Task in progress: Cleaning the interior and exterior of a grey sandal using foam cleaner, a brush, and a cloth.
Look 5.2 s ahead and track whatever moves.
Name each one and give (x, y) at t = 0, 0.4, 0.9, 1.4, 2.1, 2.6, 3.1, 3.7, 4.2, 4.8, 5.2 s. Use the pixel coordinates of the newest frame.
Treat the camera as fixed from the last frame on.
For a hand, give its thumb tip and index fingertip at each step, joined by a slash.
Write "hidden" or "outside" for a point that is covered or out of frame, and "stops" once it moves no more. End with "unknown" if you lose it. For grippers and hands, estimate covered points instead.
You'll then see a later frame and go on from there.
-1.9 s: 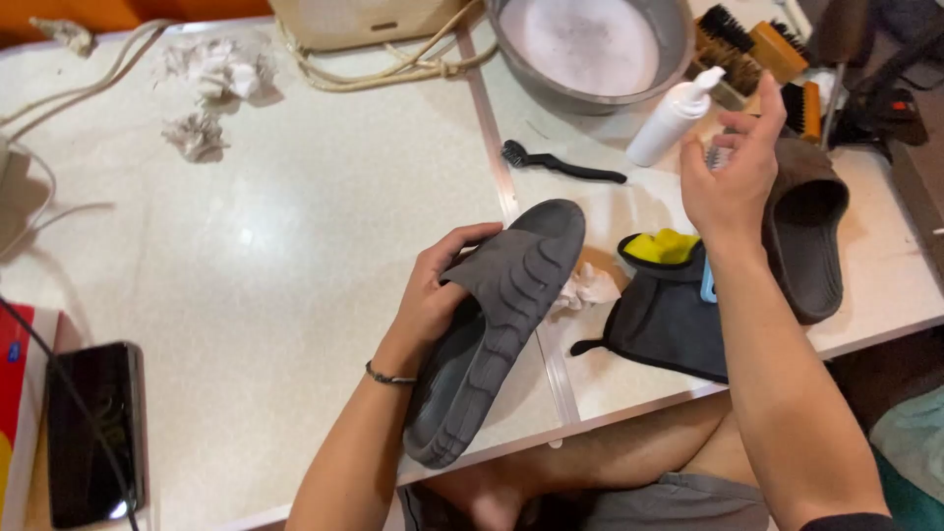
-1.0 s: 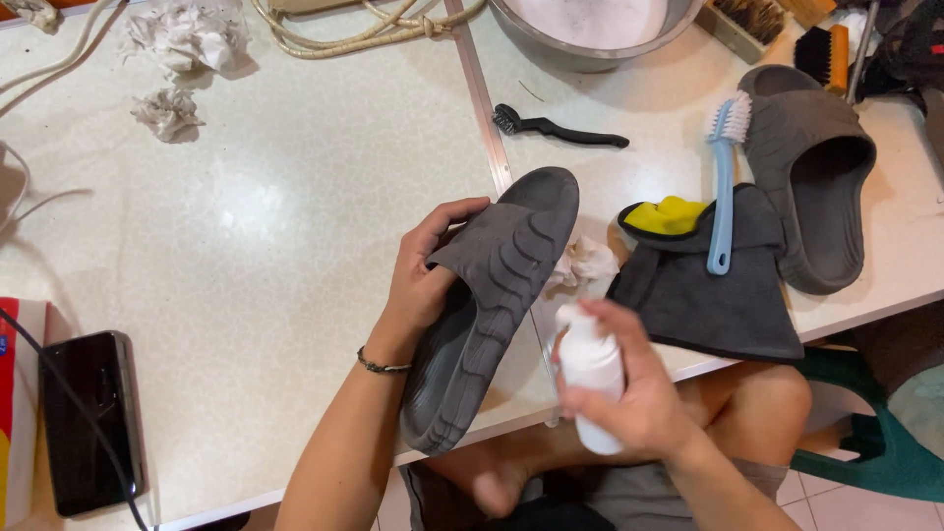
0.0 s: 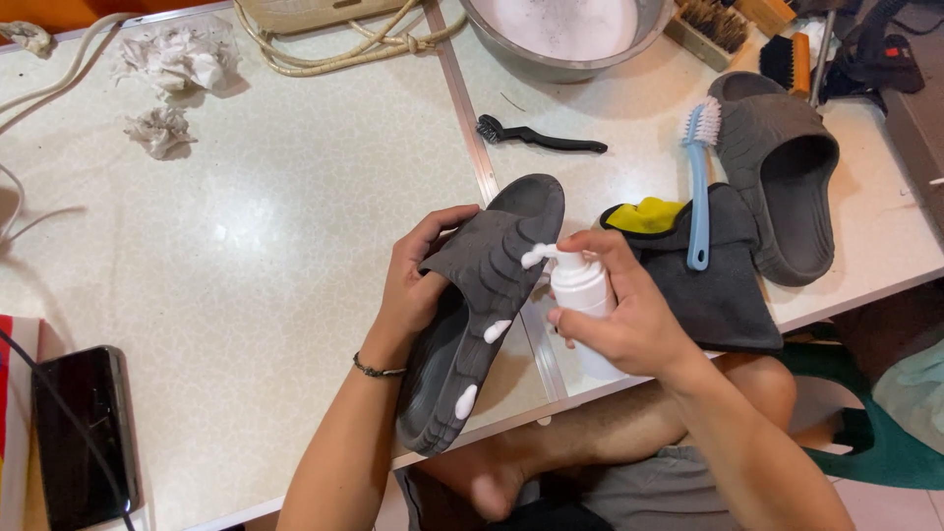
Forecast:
grey slide sandal: (479, 307) (475, 312) (450, 287) (449, 294) (512, 326) (521, 326) (521, 334) (528, 338) stops
white foam pump bottle: (584, 304) (685, 160) (668, 118) stops
small black brush: (540, 139) (540, 139) (540, 139) (540, 139) (672, 265) (696, 262) (701, 263) (691, 265) (686, 255) (662, 284) (683, 265)
left hand: (462, 256)/(474, 203) (459, 260)/(476, 206) (416, 246)/(423, 191) (419, 250)/(428, 194) (490, 280)/(500, 226) (497, 273)/(512, 228) (519, 278)/(530, 236) stops
right hand: (553, 318)/(561, 245) (677, 153)/(750, 78) (609, 149)/(638, 117) (533, 155)/(529, 114) (648, 277)/(637, 259) (708, 275)/(684, 262) (633, 282)/(637, 269) (616, 284)/(618, 275) (619, 262)/(622, 254) (597, 286)/(596, 282) (617, 268)/(619, 261)

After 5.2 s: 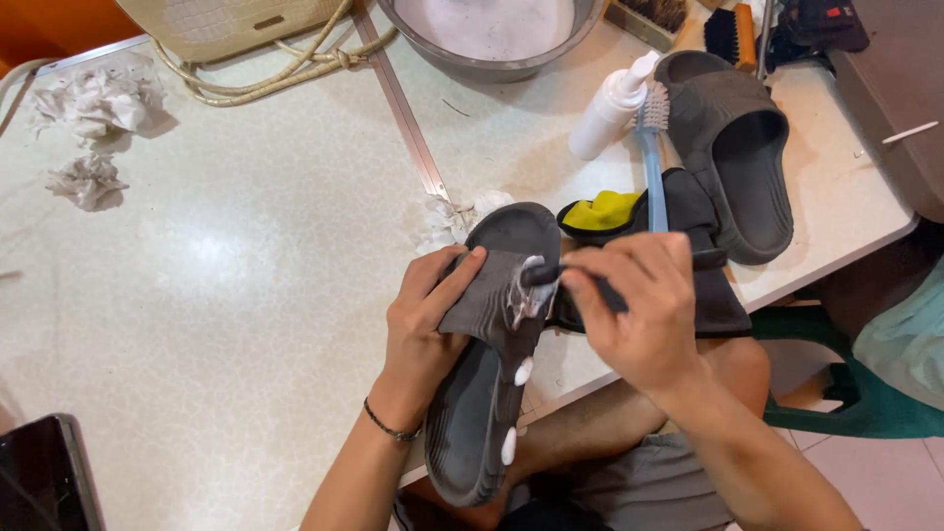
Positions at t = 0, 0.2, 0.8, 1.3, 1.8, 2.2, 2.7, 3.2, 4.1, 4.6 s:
small black brush: (619, 265) (600, 292) (609, 305) (599, 316) (596, 332) (629, 276) (639, 283) (623, 303) (577, 308) (579, 301)
right hand: (563, 269)/(566, 262) (548, 300)/(549, 294) (551, 316)/(555, 305) (535, 339)/(538, 331) (539, 349)/(542, 342) (579, 284)/(584, 275) (587, 286)/(591, 277) (556, 315)/(561, 306) (514, 323)/(522, 311) (520, 313)/(525, 301)

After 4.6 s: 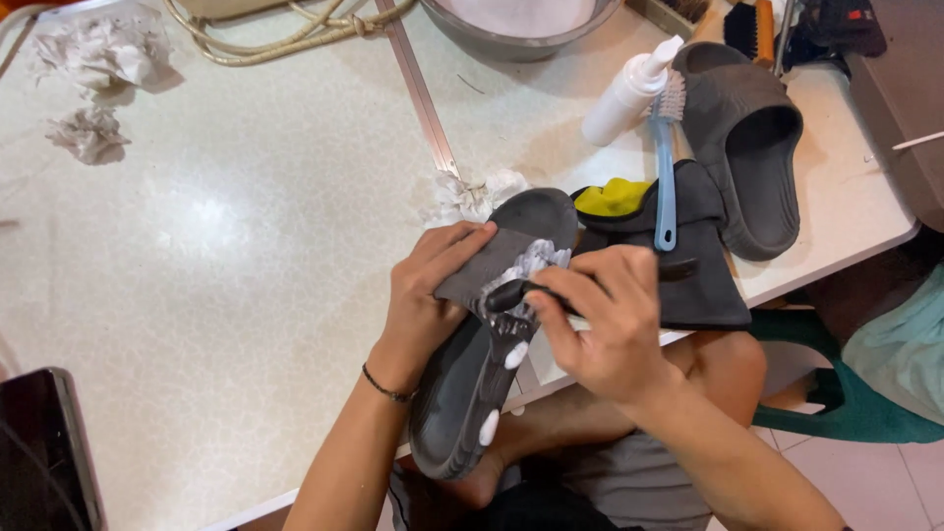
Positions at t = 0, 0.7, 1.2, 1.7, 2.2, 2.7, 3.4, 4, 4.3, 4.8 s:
small black brush: (590, 282) (627, 274) (618, 297) (610, 291) (630, 279) (616, 297) (617, 284) (625, 260) (620, 266) (603, 285)
left hand: (486, 259)/(494, 225) (483, 257)/(486, 221) (481, 255)/(482, 219) (479, 256)/(485, 222) (480, 256)/(493, 223) (484, 258)/(500, 228) (495, 266)/(503, 228) (499, 267)/(506, 229) (502, 266)/(511, 230) (501, 269)/(515, 230)
right hand: (531, 291)/(536, 280) (576, 275)/(576, 264) (562, 309)/(563, 303) (542, 319)/(556, 302) (560, 295)/(570, 287) (544, 339)/(554, 318) (553, 318)/(561, 310) (559, 290)/(566, 282) (553, 302)/(563, 293) (537, 320)/(546, 312)

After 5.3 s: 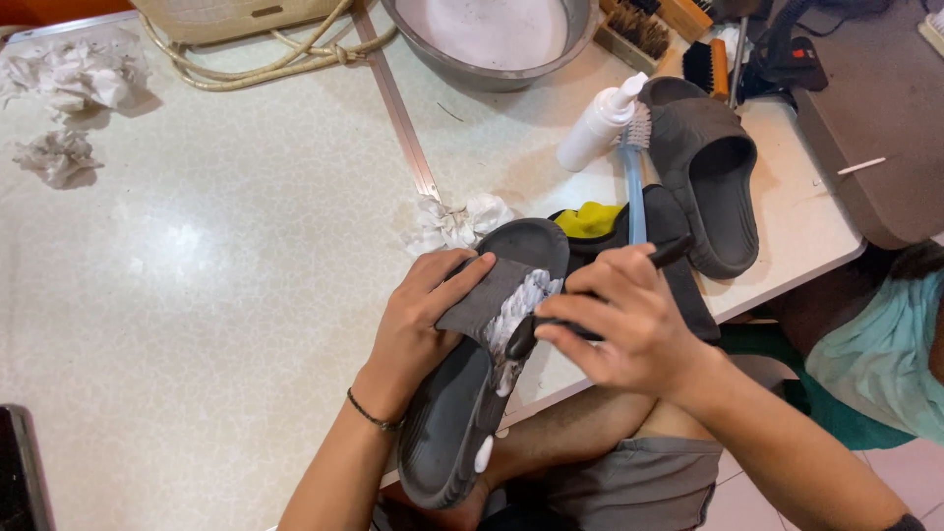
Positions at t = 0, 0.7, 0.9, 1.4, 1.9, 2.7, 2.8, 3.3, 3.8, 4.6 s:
small black brush: (596, 294) (613, 300) (607, 309) (599, 336) (610, 326) (621, 305) (598, 336) (610, 281) (615, 260) (622, 278)
right hand: (537, 329)/(548, 323) (552, 329)/(560, 323) (546, 335)/(552, 329) (542, 361)/(546, 350) (551, 354)/(554, 344) (566, 310)/(569, 301) (550, 357)/(553, 350) (553, 300)/(557, 295) (556, 290)/(561, 279) (556, 309)/(568, 300)

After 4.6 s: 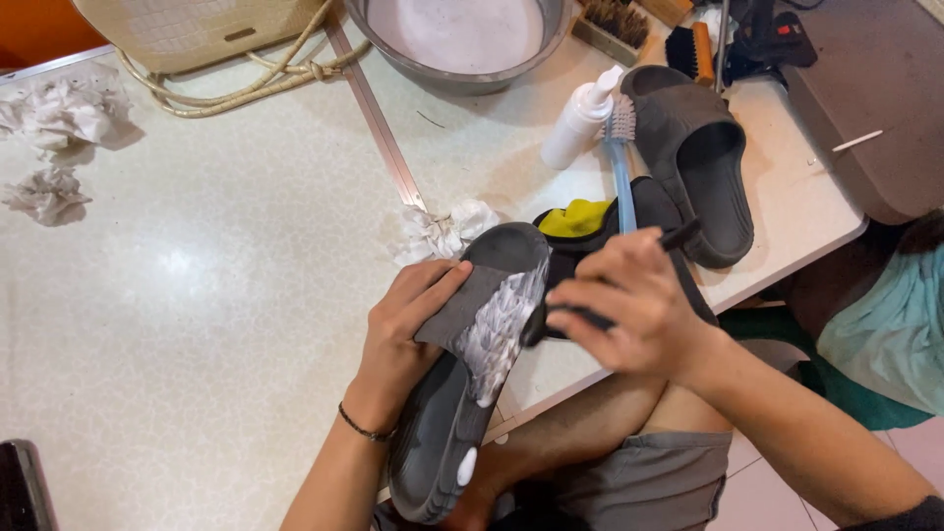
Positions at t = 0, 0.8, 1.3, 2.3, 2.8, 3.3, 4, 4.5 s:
grey slide sandal: (465, 366) (467, 366) (467, 367) (459, 354) (446, 343) (443, 348) (449, 351) (318, 327)
small black brush: (609, 280) (630, 202) (625, 216) (588, 294) (547, 316) (553, 313) (544, 284) (616, 237)
left hand: (459, 295)/(471, 262) (464, 300)/(473, 265) (465, 301)/(474, 265) (437, 294)/(444, 261) (415, 293)/(424, 255) (418, 287)/(421, 257) (433, 286)/(437, 253) (375, 176)/(336, 218)
right hand: (544, 314)/(556, 305) (566, 244)/(578, 232) (554, 266)/(561, 250) (531, 341)/(536, 322) (496, 364)/(498, 348) (497, 357)/(497, 342) (489, 332)/(496, 320) (603, 236)/(603, 225)

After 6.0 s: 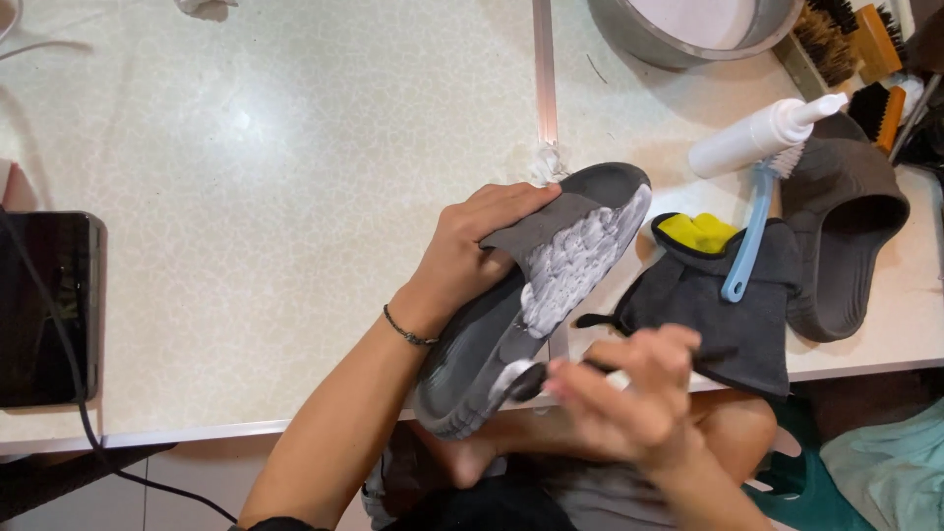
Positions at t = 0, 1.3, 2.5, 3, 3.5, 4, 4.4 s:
grey slide sandal: (528, 295) (543, 309) (545, 309) (545, 311) (547, 315) (547, 313) (543, 307)
small black brush: (612, 366) (675, 325) (671, 335) (661, 351) (630, 372) (613, 411) (654, 352)
left hand: (516, 227)/(552, 190) (548, 245)/(578, 211) (541, 247)/(581, 211) (549, 248)/(583, 213) (542, 256)/(584, 217) (555, 250)/(582, 216) (534, 238)/(576, 207)
right hand: (554, 378)/(564, 368) (570, 360)/(587, 350) (576, 358)/(586, 354) (569, 358)/(580, 353) (556, 370)/(571, 362) (549, 406)/(558, 387) (589, 371)/(593, 360)

